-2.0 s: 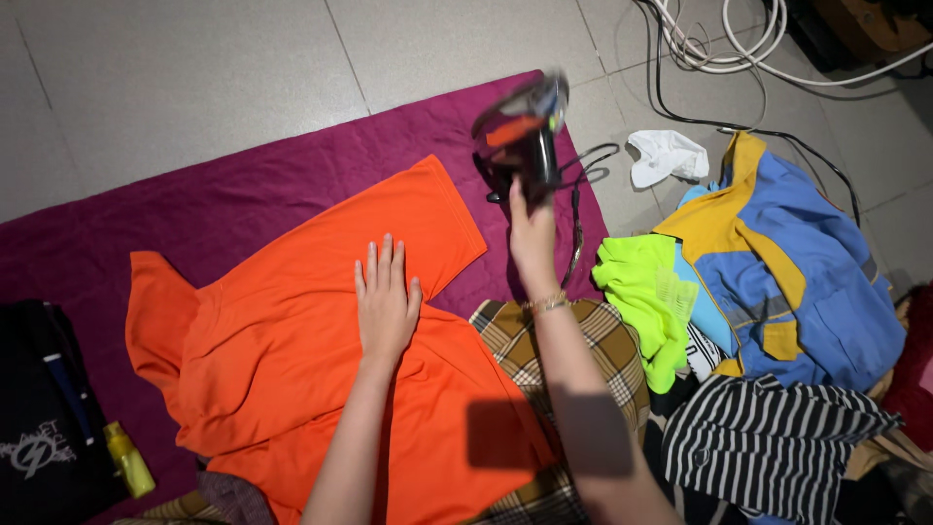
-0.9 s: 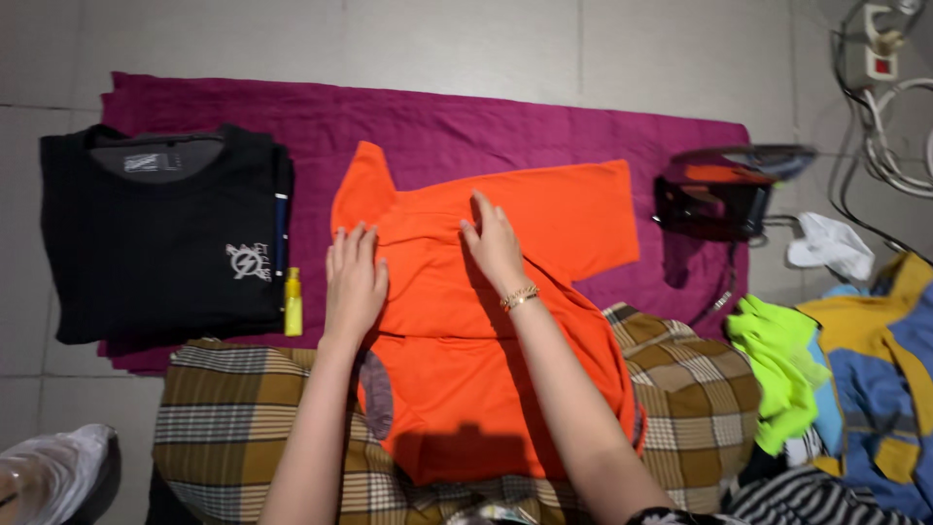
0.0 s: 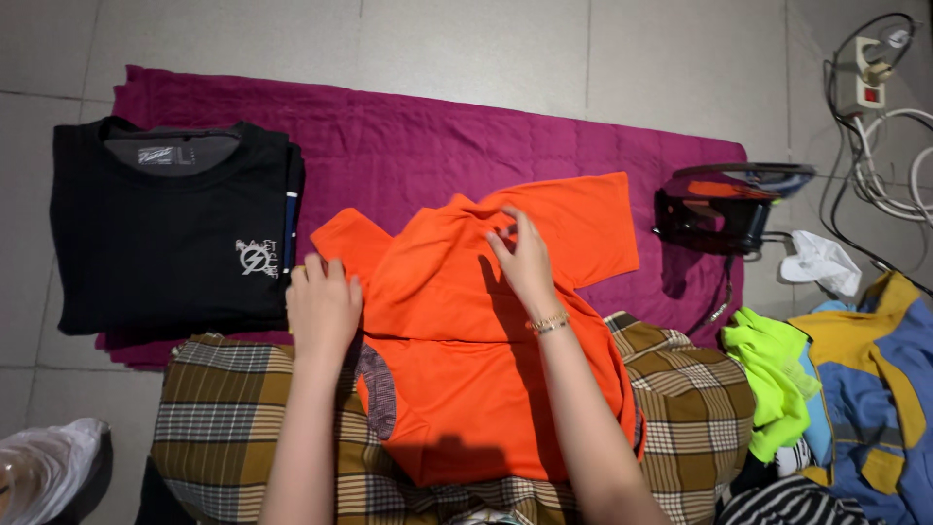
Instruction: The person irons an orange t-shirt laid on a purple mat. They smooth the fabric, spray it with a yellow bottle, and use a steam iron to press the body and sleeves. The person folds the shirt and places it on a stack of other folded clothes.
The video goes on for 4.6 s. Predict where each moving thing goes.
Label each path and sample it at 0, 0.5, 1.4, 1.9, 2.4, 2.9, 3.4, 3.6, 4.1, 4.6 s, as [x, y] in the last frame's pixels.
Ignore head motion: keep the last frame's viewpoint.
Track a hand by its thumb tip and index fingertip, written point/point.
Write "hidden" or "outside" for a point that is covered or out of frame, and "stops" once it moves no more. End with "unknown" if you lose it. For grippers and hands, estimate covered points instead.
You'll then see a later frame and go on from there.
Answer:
orange t-shirt: [474, 321] [476, 321] [453, 304] [462, 248] [468, 211] [465, 209] [464, 212] [472, 218] [474, 224] [483, 236]
left hand: [354, 281]/[333, 268] [443, 230]/[436, 204] [404, 234]/[382, 205] [393, 183]/[387, 176] [447, 251]/[444, 231] [474, 332]/[466, 299] [505, 324]/[491, 303] [506, 330]/[497, 299] [523, 332]/[524, 306] [353, 296]/[332, 259]
right hand: [490, 237]/[507, 213] [542, 274]/[553, 269] [525, 275]/[551, 258] [568, 177]/[579, 172] [529, 237]/[536, 227] [517, 277]/[541, 275] [523, 281]/[541, 272] [545, 259]/[561, 239] [586, 267]/[605, 247] [363, 231]/[375, 217]

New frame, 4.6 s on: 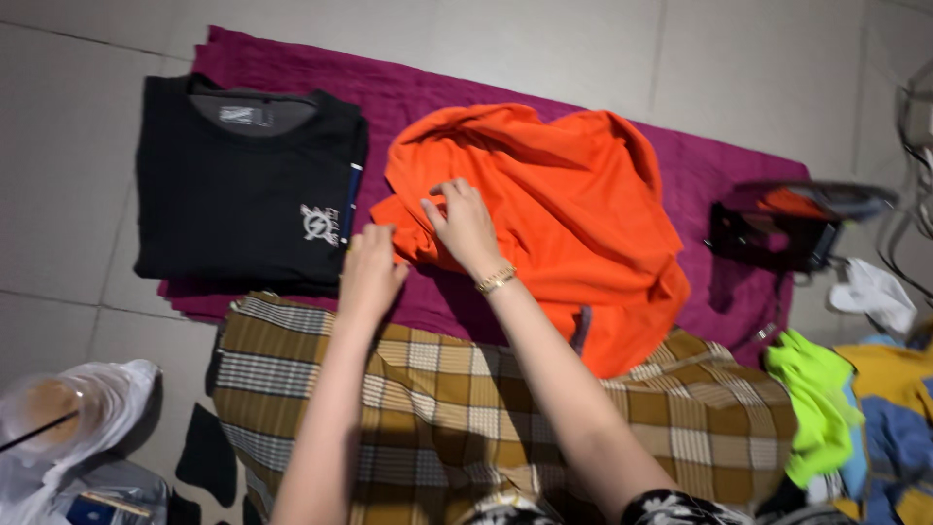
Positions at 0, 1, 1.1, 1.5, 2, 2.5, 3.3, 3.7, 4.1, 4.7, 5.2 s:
orange t-shirt: [539, 226] [514, 216] [511, 218] [501, 225] [513, 228] [515, 206] [514, 204] [507, 208] [515, 215] [527, 204] [518, 211]
left hand: [404, 266]/[391, 227] [388, 255]/[374, 248] [383, 256]/[368, 248] [409, 300]/[388, 257] [395, 265]/[393, 228] [387, 260]/[380, 247] [397, 252]/[386, 243] [366, 253]/[353, 254] [361, 245]/[349, 222] [580, 281]/[582, 261] [605, 276]/[609, 238]
right hand: [423, 204]/[437, 192] [405, 157]/[408, 136] [427, 190]/[431, 178] [419, 322]/[435, 288] [455, 317]/[451, 312] [516, 196]/[521, 196] [431, 270]/[438, 223] [433, 255]/[430, 235] [457, 264]/[461, 242] [670, 249]/[671, 244] [619, 233]/[637, 231]

